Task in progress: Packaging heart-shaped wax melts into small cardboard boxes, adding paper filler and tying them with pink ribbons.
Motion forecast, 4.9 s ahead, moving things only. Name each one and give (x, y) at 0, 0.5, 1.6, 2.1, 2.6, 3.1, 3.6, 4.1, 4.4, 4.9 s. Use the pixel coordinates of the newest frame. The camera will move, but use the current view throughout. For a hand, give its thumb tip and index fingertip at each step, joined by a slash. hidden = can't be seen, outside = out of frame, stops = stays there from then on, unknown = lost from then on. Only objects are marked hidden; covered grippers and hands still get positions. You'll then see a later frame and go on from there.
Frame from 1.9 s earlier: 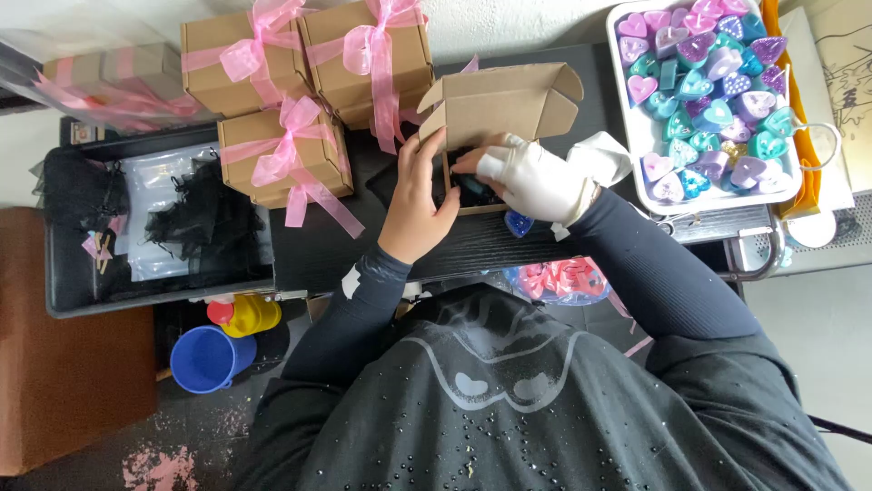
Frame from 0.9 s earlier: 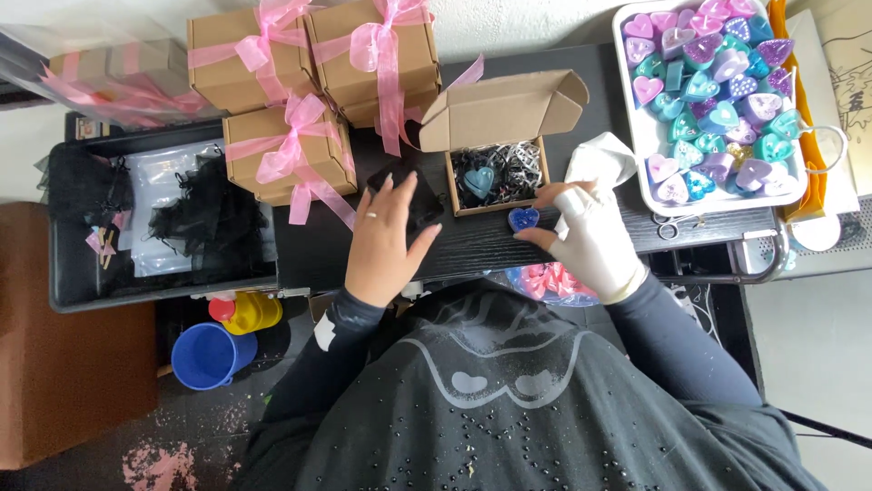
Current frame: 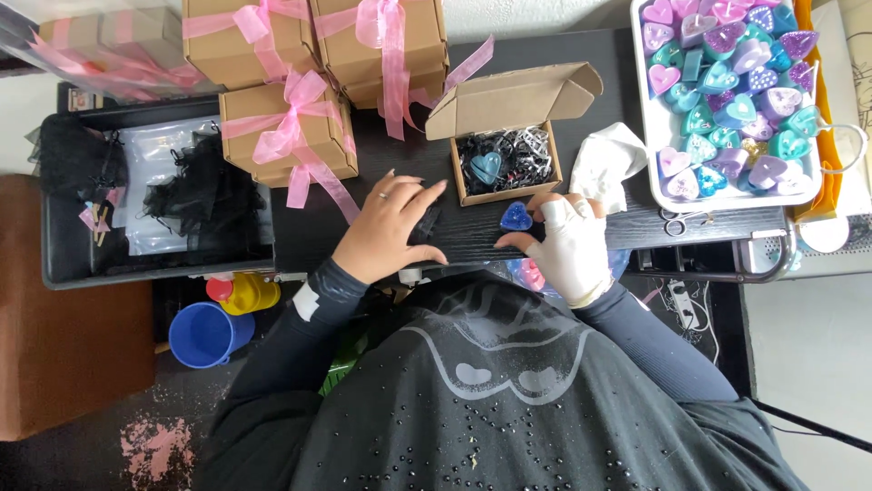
dark blue heart wax melt: (516, 217) (513, 219) (477, 231) (458, 227) (450, 224) (466, 233) (453, 237) (451, 236) (481, 226) (535, 136)
black organza drawstring pouch: (422, 224) (417, 238) (465, 232) (464, 228) (458, 225) (471, 233) (458, 238) (455, 238) (488, 226) (541, 135)
left hand: (446, 263)/(441, 184) (429, 283)/(431, 190) (480, 253)/(474, 186) (474, 246)/(463, 177) (483, 252)/(457, 172) (457, 210)/(452, 186) (417, 201)/(403, 201) (430, 208)/(419, 201) (433, 204)/(422, 192) (482, 193)/(473, 187)
right hand: (500, 247)/(533, 212) (510, 242)/(511, 200) (473, 261)/(481, 215) (456, 252)/(474, 208) (478, 222)/(482, 212) (489, 250)/(511, 215) (520, 230)/(527, 213) (462, 231)/(481, 211) (499, 217)/(500, 206) (582, 119)/(596, 122)

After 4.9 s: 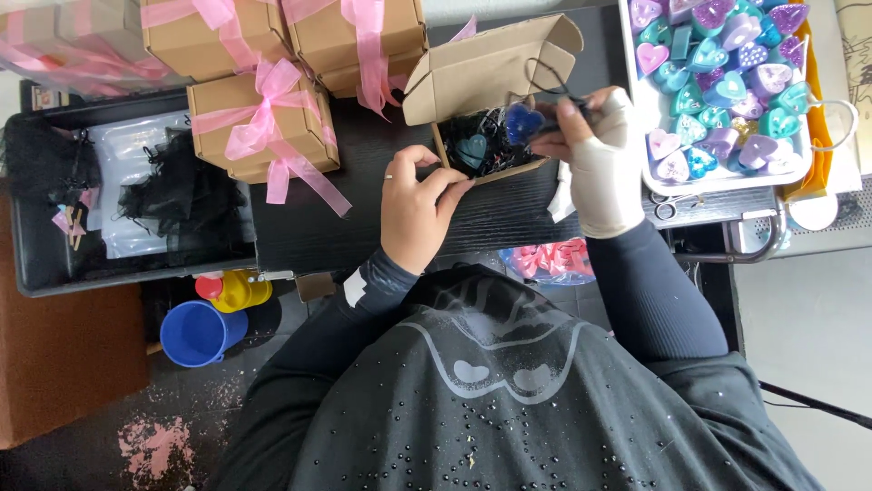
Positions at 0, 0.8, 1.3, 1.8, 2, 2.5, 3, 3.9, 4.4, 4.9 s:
small cardboard box: (488, 112) (486, 133) (486, 133) (491, 135) (492, 134) (490, 133) (479, 141) (503, 184) (497, 201) (497, 218)
teal heart wax melt in black pouch: (471, 150) (471, 150) (471, 150) (471, 150) (471, 150) (471, 150) (471, 150) (474, 189) hidden hidden
dark blue heart wax melt: (520, 123) (496, 158) (494, 151) (503, 158) (503, 158) (503, 158) (503, 158) (523, 182) hidden hidden
black organza drawstring pouch: (527, 121) (501, 156) (499, 149) (508, 153) (509, 153) (503, 161) (503, 161) (525, 181) hidden hidden
left hand: (469, 183)/(460, 177) (452, 192)/(444, 189) (454, 193)/(446, 189) (456, 194)/(449, 189) (457, 195)/(449, 190) (457, 196)/(447, 189) (463, 208)/(395, 114) (478, 229)/(437, 149) (472, 230)/(448, 172) (471, 242)/(438, 178)
right hand: (571, 103)/(585, 105) (515, 152)/(528, 139) (488, 162)/(510, 141) (496, 210)/(536, 119) (479, 209)/(525, 108) (538, 181)/(594, 146) (518, 239)/(578, 110) (518, 246)/(557, 168) (512, 259)/(548, 185) (565, 260)/(571, 158)

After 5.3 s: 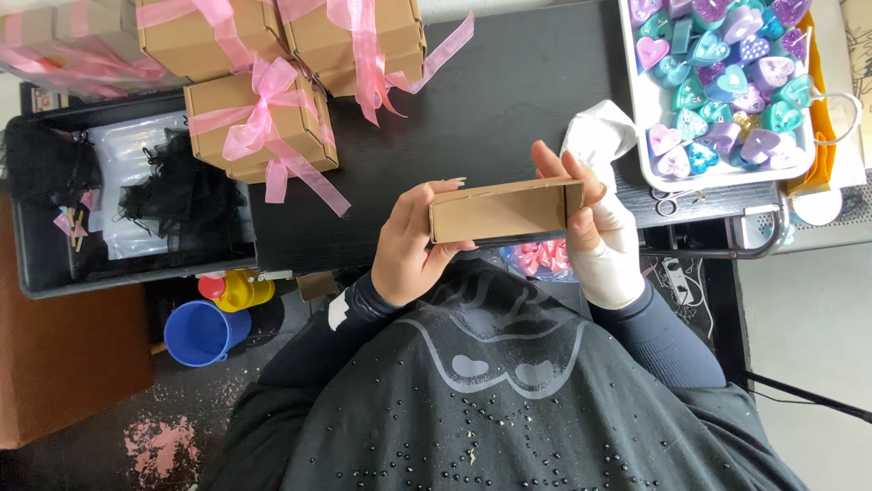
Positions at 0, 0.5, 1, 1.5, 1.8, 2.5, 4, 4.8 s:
small cardboard box: (501, 211) (505, 209) (508, 208) (515, 210) (511, 219) (532, 240) (504, 175) (501, 169)
pink satin ribbon: hidden hidden hidden hidden hidden hidden (603, 248) (652, 245)
left hand: (474, 239)/(430, 185) (474, 237)/(438, 180) (477, 235)/(446, 165) (483, 240)/(442, 167) (481, 253)/(459, 211) (486, 277)/(495, 278) (474, 224)/(453, 146) (452, 212)/(407, 124)
right hand: (579, 216)/(566, 153) (577, 221)/(558, 178) (582, 215)/(562, 176) (585, 214)/(572, 166) (578, 276)/(580, 211) (563, 278)/(555, 203) (608, 248)/(610, 241) (670, 236)/(678, 223)

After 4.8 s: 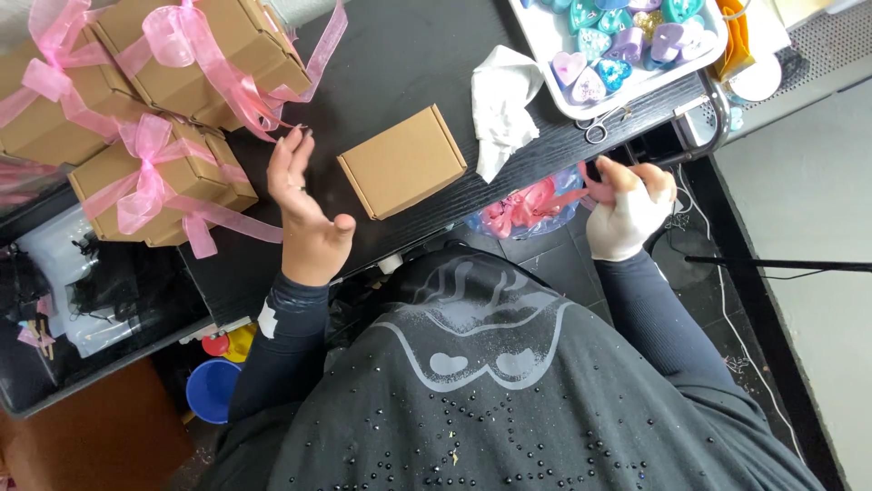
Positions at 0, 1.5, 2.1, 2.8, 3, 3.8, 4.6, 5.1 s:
pink satin ribbon: (586, 191) (372, 232) (414, 250) (397, 251) (392, 256) (413, 245) (428, 251) (396, 254)
left hand: (357, 221)/(282, 147) (150, 295)/(200, 263) (390, 279)/(383, 275) (324, 284)/(335, 269) (359, 297)/(346, 237) (433, 272)/(422, 233) (404, 272)/(409, 263) (354, 265)/(374, 253)
right hand: (602, 176)/(602, 162) (569, 181)/(569, 172) (528, 269)/(515, 255) (449, 244)/(445, 235) (425, 246)/(422, 243) (439, 237)/(455, 235) (435, 227)/(451, 224) (439, 202)/(402, 121)

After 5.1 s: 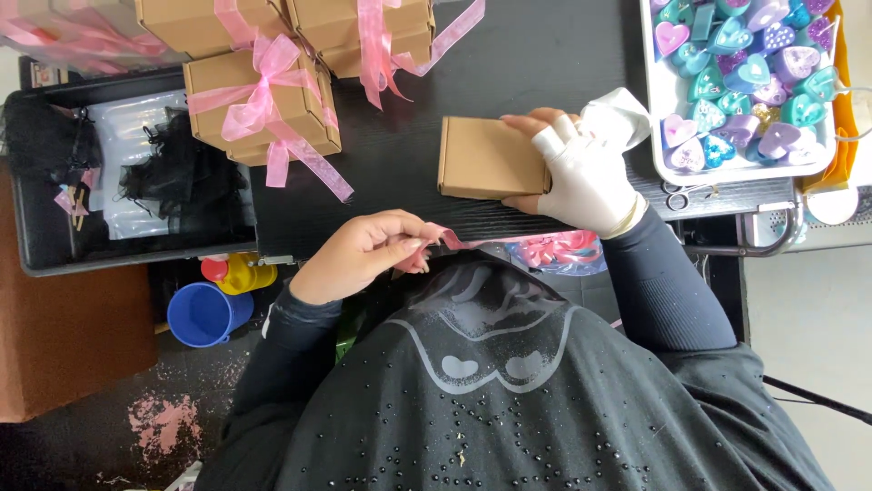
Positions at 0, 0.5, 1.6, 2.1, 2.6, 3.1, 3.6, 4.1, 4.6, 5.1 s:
small cardboard box: (495, 158) (478, 158) (487, 175) (490, 167) (482, 153) (492, 164) (483, 181) (482, 184) (484, 185) (490, 183)
pink satin ribbon: (461, 243) (461, 246) (530, 171) (451, 196) (516, 182) (518, 178) (531, 181) (543, 180) (552, 189) (564, 192)
left hand: (418, 241)/(438, 236) (464, 204)/(479, 205) (473, 184)/(424, 118) (457, 202)/(451, 112) (543, 197)/(564, 115) (512, 238)/(493, 97) (499, 243)/(505, 134) (495, 246)/(529, 179) (498, 245)/(525, 177) (514, 241)/(529, 172)
right hand: (513, 207)/(511, 120) (469, 227)/(527, 136) (532, 162)/(534, 112) (483, 226)/(495, 144) (511, 187)/(499, 184) (537, 153)/(492, 157) (581, 147)/(539, 139) (620, 138)/(561, 151) (600, 207)/(664, 127) (652, 198)/(757, 135)

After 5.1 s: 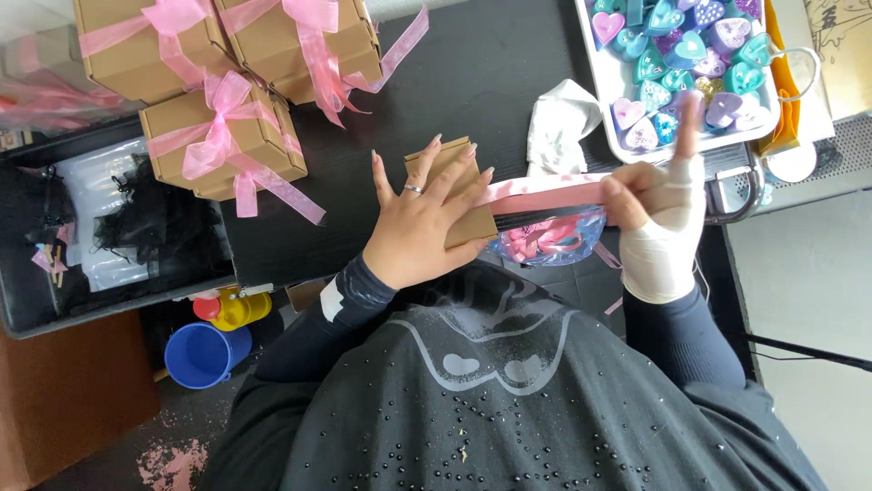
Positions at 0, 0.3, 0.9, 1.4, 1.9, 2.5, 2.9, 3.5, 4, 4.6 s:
small cardboard box: (452, 194) (446, 190) (451, 186) (449, 187) (457, 190) (450, 194) (456, 195) (513, 206) (502, 215) (469, 228)
pink satin ribbon: (525, 194) (488, 205) (467, 219) (454, 210) (464, 194) (459, 206) (471, 205) (511, 214) (514, 220) (490, 233)
left hand: (485, 246)/(489, 178) (494, 239)/(492, 174) (472, 206)/(483, 169) (447, 197)/(450, 166) (432, 188)/(430, 157) (421, 190)/(421, 156) (407, 197)/(410, 164) (401, 231)/(409, 226) (417, 250)/(429, 253) (395, 223)/(444, 212)
right hand: (608, 190)/(696, 117) (480, 239)/(465, 165) (495, 163)/(488, 145) (483, 175)/(468, 155) (489, 194)/(509, 191) (502, 211)/(524, 224) (515, 202)/(512, 189) (580, 204)/(605, 205) (571, 208)/(604, 213) (549, 227)/(517, 205)

